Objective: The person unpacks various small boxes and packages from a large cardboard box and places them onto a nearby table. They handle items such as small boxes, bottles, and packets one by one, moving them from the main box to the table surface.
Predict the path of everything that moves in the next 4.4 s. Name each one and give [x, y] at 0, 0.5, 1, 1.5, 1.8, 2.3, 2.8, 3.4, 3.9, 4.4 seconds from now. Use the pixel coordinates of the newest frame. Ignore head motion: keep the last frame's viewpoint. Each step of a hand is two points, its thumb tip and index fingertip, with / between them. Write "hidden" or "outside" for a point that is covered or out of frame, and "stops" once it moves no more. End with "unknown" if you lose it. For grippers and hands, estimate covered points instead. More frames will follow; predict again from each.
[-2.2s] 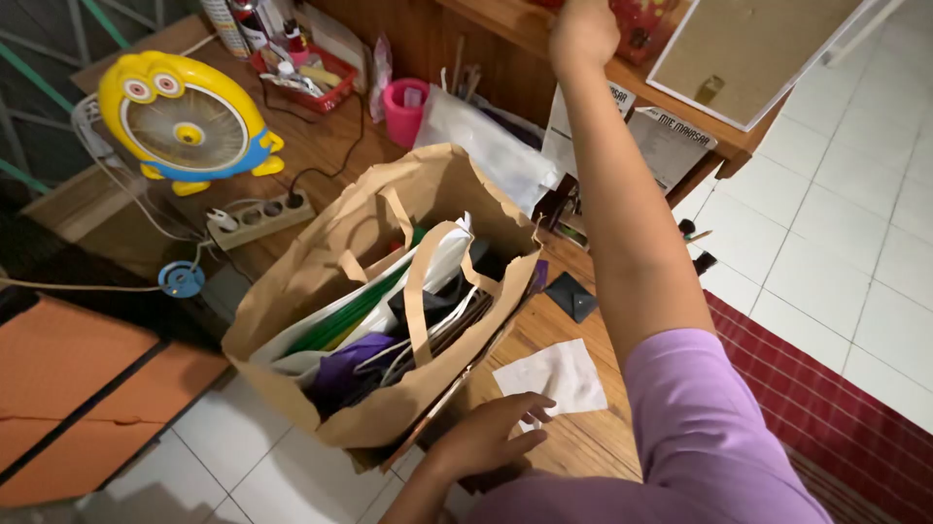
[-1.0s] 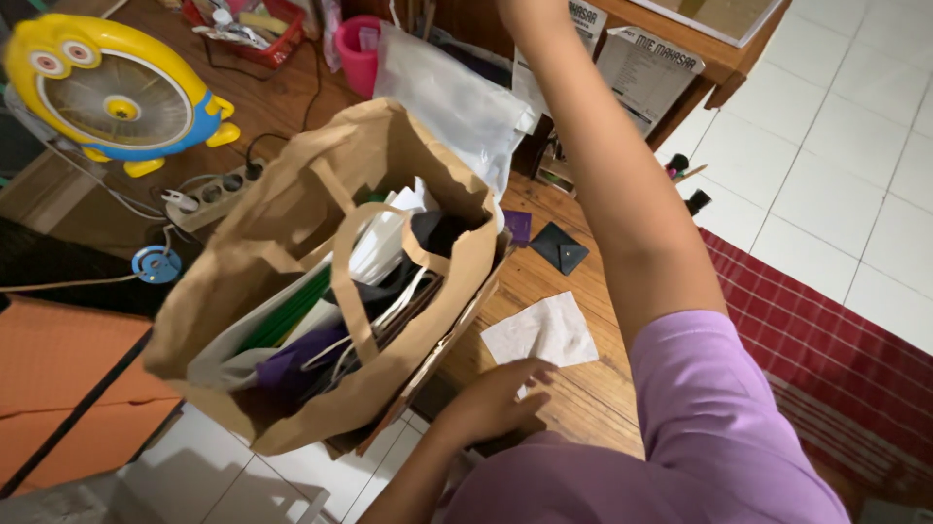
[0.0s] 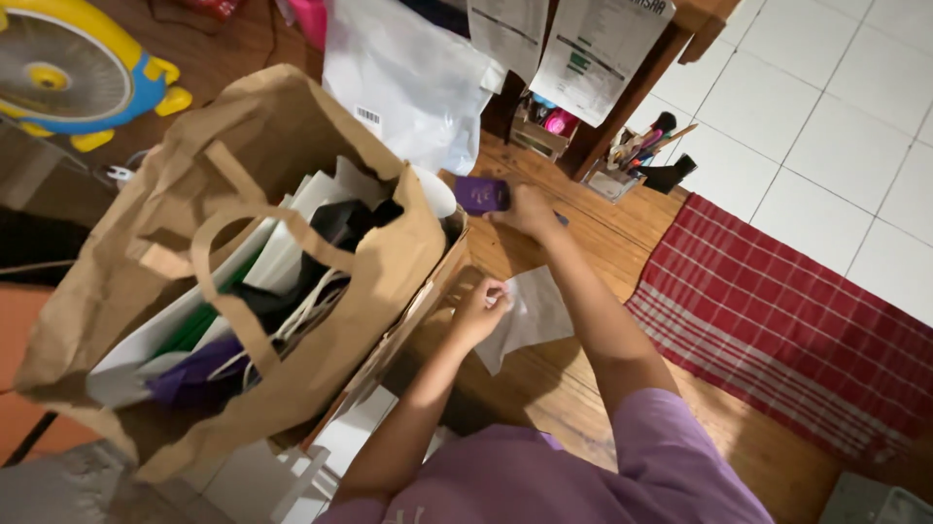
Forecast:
small purple box: [481, 195] [483, 264] [481, 274] [478, 298] [481, 299] [479, 303] [476, 278] [465, 212] [465, 222] [465, 222]
cardboard box holding a brown paper bag of bags: [255, 284] [255, 284] [255, 284] [255, 284] [255, 284] [255, 284] [255, 284] [255, 284] [255, 284] [277, 419]
left hand: [511, 295]/[504, 287] [489, 250]/[496, 246] [495, 267]/[499, 262] [498, 289]/[508, 289] [495, 290]/[507, 290] [481, 291]/[497, 294] [420, 263]/[436, 254] [444, 290]/[445, 279] [282, 493]/[300, 485] [266, 490]/[274, 501]
right hand: [486, 218]/[499, 181] [492, 302]/[519, 276] [505, 296]/[519, 284] [515, 255]/[494, 256] [499, 257]/[491, 261] [481, 236]/[473, 224] [503, 245]/[485, 243] [483, 190]/[488, 184] [424, 175]/[434, 175] [383, 221]/[382, 205]

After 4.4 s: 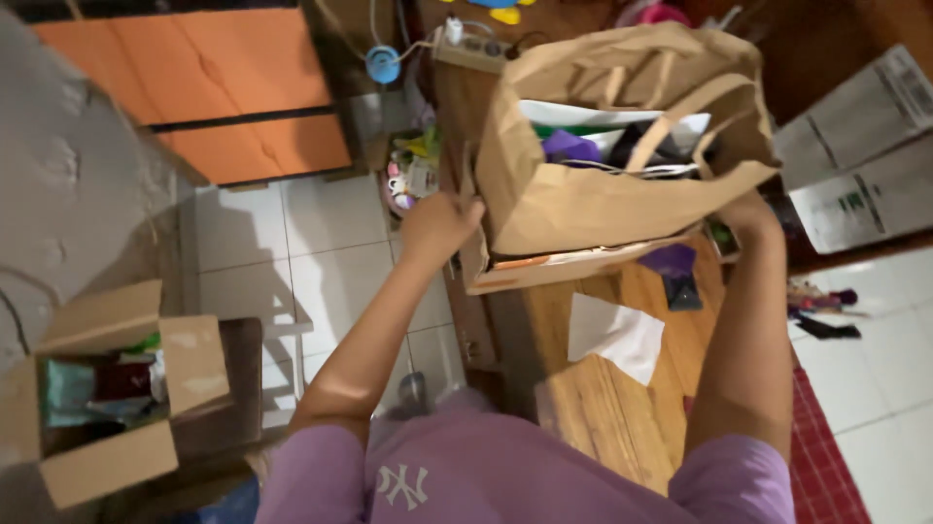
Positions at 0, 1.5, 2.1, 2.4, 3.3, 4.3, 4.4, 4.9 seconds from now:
cardboard box holding a brown paper bag of bags: [612, 167] outside outside outside hidden hidden hidden hidden
left hand: [480, 201]/[457, 215] outside outside outside [190, 370]/[143, 343] [283, 41]/outside [281, 20]/outside [324, 9]/[339, 6]

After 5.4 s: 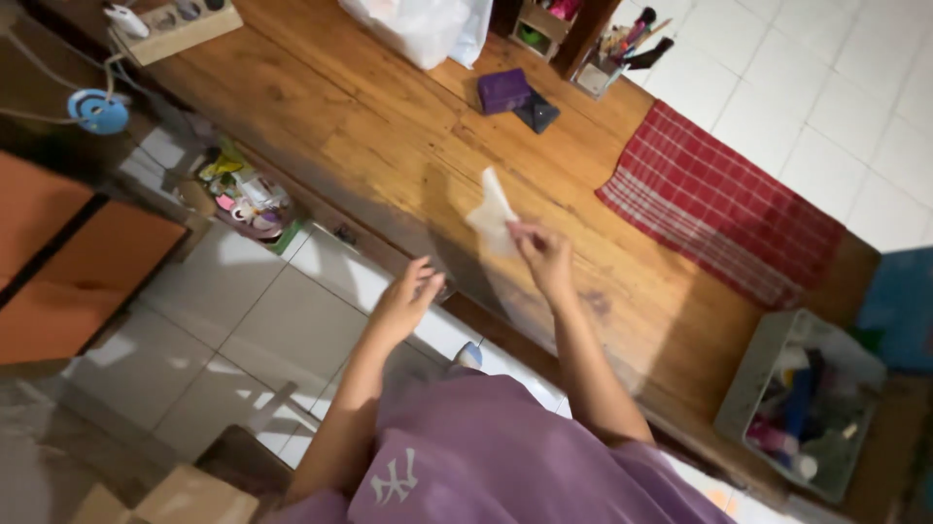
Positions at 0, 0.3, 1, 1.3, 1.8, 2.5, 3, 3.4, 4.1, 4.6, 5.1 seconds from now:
small purple box: [503, 90] [503, 90] [503, 90] [503, 90] [503, 90] [525, 13] outside outside outside outside outside
black envelope-style pouch: [536, 112] [536, 112] [536, 112] [536, 112] [536, 112] [577, 69] [603, 88] [519, 56] outside outside outside
white tissue: [494, 214] [506, 224] [506, 216] [465, 175] [461, 110] outside stops
left hand: [438, 280]/[431, 262] [500, 231]/[498, 222] [486, 219]/[475, 226] [444, 168]/[435, 168] [444, 133]/[433, 99] [504, 83]/[494, 43] outside outside outside [474, 5]/outside [435, 14]/outside
right hand: [519, 235]/[513, 226] [553, 253]/[548, 238] [521, 231]/[520, 223] [492, 191]/[495, 184] [512, 187]/[532, 193] [571, 115]/[596, 79] [607, 120]/[612, 112] [535, 91]/[531, 87] outside outside outside

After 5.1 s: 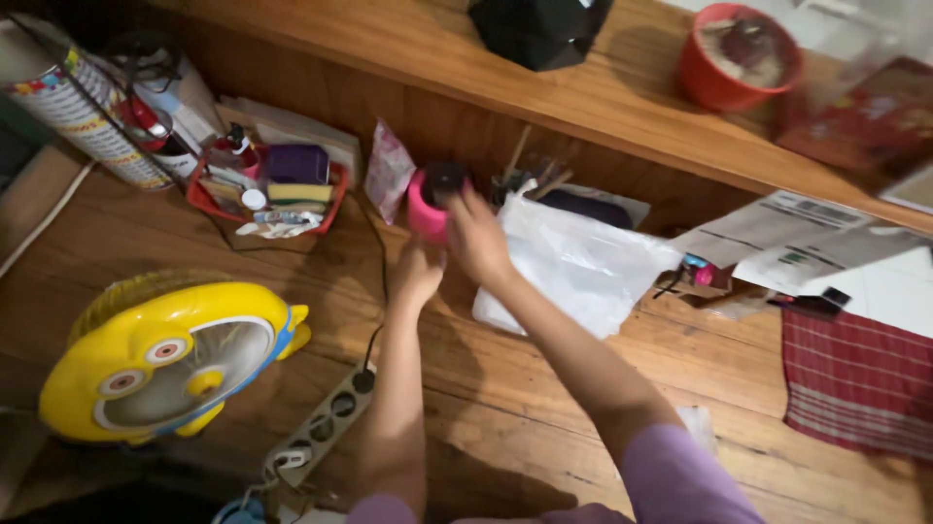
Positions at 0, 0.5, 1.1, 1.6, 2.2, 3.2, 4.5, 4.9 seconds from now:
left hand: [441, 252]/[420, 229] [479, 506]/[481, 466] outside outside outside outside outside outside
right hand: [453, 223]/[448, 200] [601, 481]/[597, 449] outside outside outside unknown

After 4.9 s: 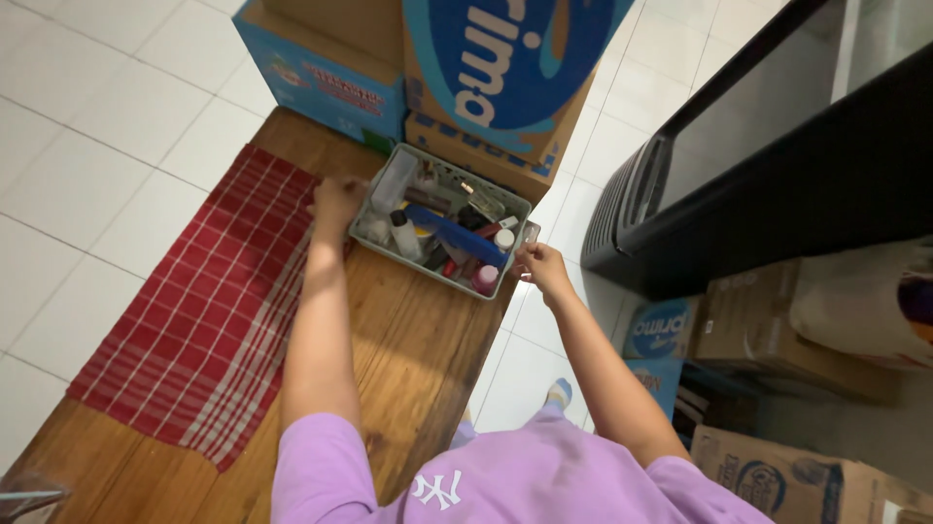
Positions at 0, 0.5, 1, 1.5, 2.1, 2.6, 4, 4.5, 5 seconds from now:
left hand: [366, 183]/[361, 180] [373, 185]/[371, 180] [372, 184]/[352, 174] [410, 235]/[416, 247] [630, 246]/[618, 265] [727, 248]/[713, 251] [618, 15]/outside outside outside
right hand: [518, 251]/[517, 256] [524, 253]/[523, 257] [532, 254]/[531, 258] [581, 272]/[588, 295] [736, 341]/[724, 360] [769, 297]/[760, 321] outside outside outside

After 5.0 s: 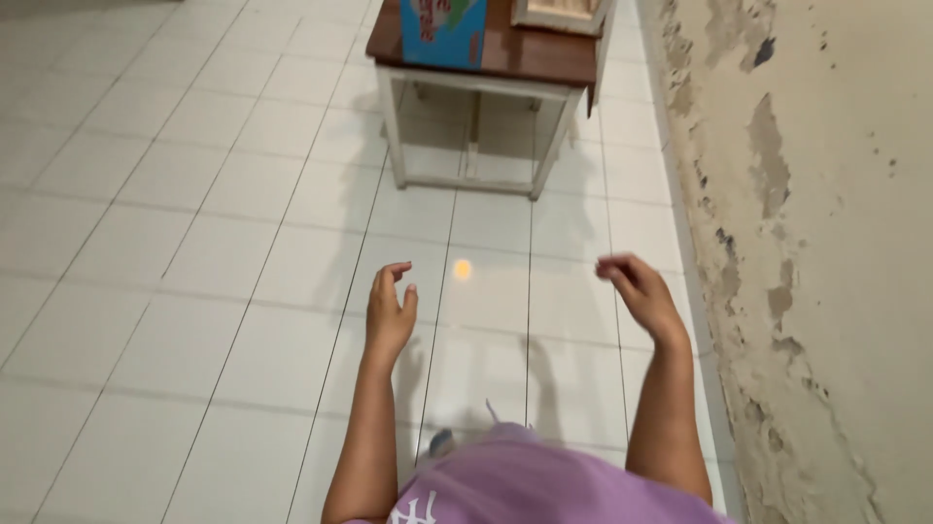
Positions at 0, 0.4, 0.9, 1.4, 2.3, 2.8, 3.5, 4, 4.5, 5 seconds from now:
blue Le Minerale cardboard box: [443, 29] [443, 29] [443, 29] [469, 6] outside outside outside outside [424, 2] [471, 34]
left hand: [414, 286]/[410, 266] [436, 136]/[432, 115] [365, 17]/outside outside outside outside [337, 10]/[335, 24] [335, 3]/[322, 2] outside outside
right hand: [610, 269]/[604, 264] [611, 190]/[613, 183] outside outside outside outside [496, 32]/[497, 43] outside outside outside

